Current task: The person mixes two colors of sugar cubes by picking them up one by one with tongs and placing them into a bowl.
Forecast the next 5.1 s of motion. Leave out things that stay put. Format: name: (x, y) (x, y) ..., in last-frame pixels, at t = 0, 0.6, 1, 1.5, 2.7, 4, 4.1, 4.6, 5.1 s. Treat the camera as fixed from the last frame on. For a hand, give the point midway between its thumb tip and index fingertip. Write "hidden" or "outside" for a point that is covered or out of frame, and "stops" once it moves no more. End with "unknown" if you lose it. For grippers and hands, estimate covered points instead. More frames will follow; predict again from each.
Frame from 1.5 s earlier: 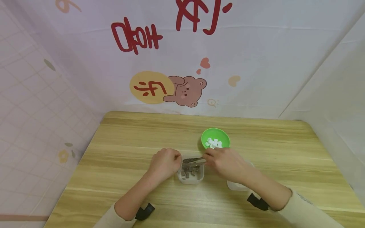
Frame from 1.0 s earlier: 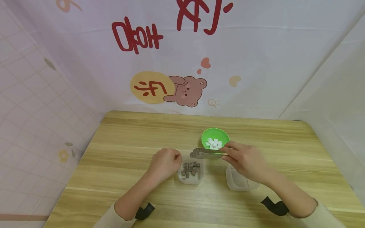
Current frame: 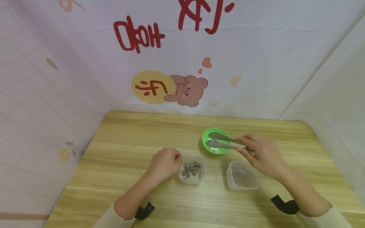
metal tongs: (229, 143) (210, 159) (200, 165) (197, 167) (220, 144) (230, 138) (227, 139) (212, 150) (198, 162)
brown sugar cube: hidden hidden hidden hidden (200, 144) (216, 143) stops
right hand: (237, 146) (217, 161) (207, 167) (204, 166) (231, 148) (238, 141) (235, 142) (221, 151) (209, 160)

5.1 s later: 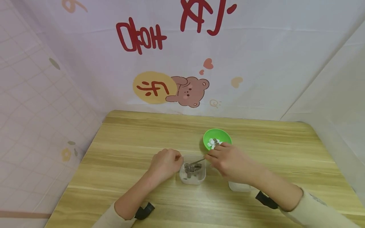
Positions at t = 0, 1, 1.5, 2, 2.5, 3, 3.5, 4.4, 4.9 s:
metal tongs: (200, 163) (195, 169) (197, 165) (212, 149) (236, 134) (242, 134) (234, 141) (207, 162) (201, 166)
brown sugar cube: hidden hidden (187, 172) (196, 153) (218, 133) (220, 138) stops
right hand: (211, 161) (204, 163) (208, 157) (225, 146) (245, 135) (251, 138) (241, 143) (218, 161) (214, 167)

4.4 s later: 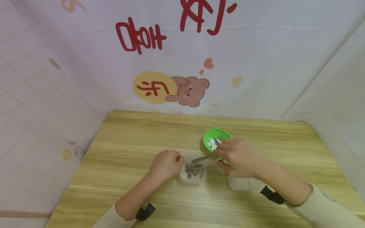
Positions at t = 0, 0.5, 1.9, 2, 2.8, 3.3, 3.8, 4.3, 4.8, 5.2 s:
metal tongs: (206, 162) (200, 167) (207, 158) (211, 155) (238, 138) (238, 137) (230, 142) (213, 156) (202, 167) (198, 172)
brown sugar cube: hidden hidden (193, 163) (194, 160) (217, 137) (219, 143) hidden hidden hidden hidden
right hand: (218, 162) (213, 167) (217, 159) (220, 156) (245, 140) (246, 140) (236, 144) (219, 158) (210, 168) (208, 171)

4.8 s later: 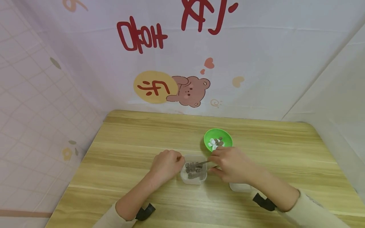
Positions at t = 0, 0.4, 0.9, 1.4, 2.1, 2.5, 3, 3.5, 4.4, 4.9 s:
metal tongs: (203, 167) (199, 172) (199, 171) (206, 161) (232, 141) (237, 138) (235, 137) (225, 145) (201, 164) (197, 166)
brown sugar cube: (190, 176) (190, 176) (190, 176) (189, 165) (214, 139) (219, 142) hidden hidden hidden hidden
right hand: (211, 168) (208, 171) (209, 171) (216, 162) (239, 145) (243, 142) (242, 140) (232, 147) (212, 164) (209, 166)

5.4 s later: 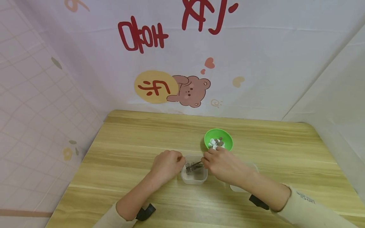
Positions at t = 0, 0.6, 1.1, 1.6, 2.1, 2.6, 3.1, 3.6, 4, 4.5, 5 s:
metal tongs: (197, 166) (206, 158) (221, 145) (233, 140) (234, 139) (225, 147) (209, 159) (200, 163) (198, 163) (198, 163) (206, 160)
brown sugar cube: (189, 170) (188, 165) (202, 144) (215, 138) (212, 146) stops
right hand: (209, 164) (217, 158) (229, 146) (242, 144) (243, 144) (231, 150) (217, 160) (211, 165) (207, 165) (206, 165) (215, 161)

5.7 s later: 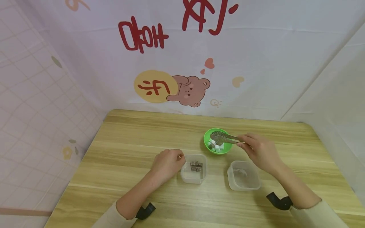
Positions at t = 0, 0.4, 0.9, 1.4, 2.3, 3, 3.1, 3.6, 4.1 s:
metal tongs: (229, 139) (233, 138) (225, 143) (213, 157) (199, 165) (203, 160) (206, 158) (222, 144) (235, 138)
brown sugar cube: hidden hidden hidden hidden (194, 169) (195, 164) (196, 162) (206, 144) (218, 139)
right hand: (237, 142) (242, 142) (232, 146) (223, 157) (217, 163) (216, 160) (218, 159) (233, 147) (243, 142)

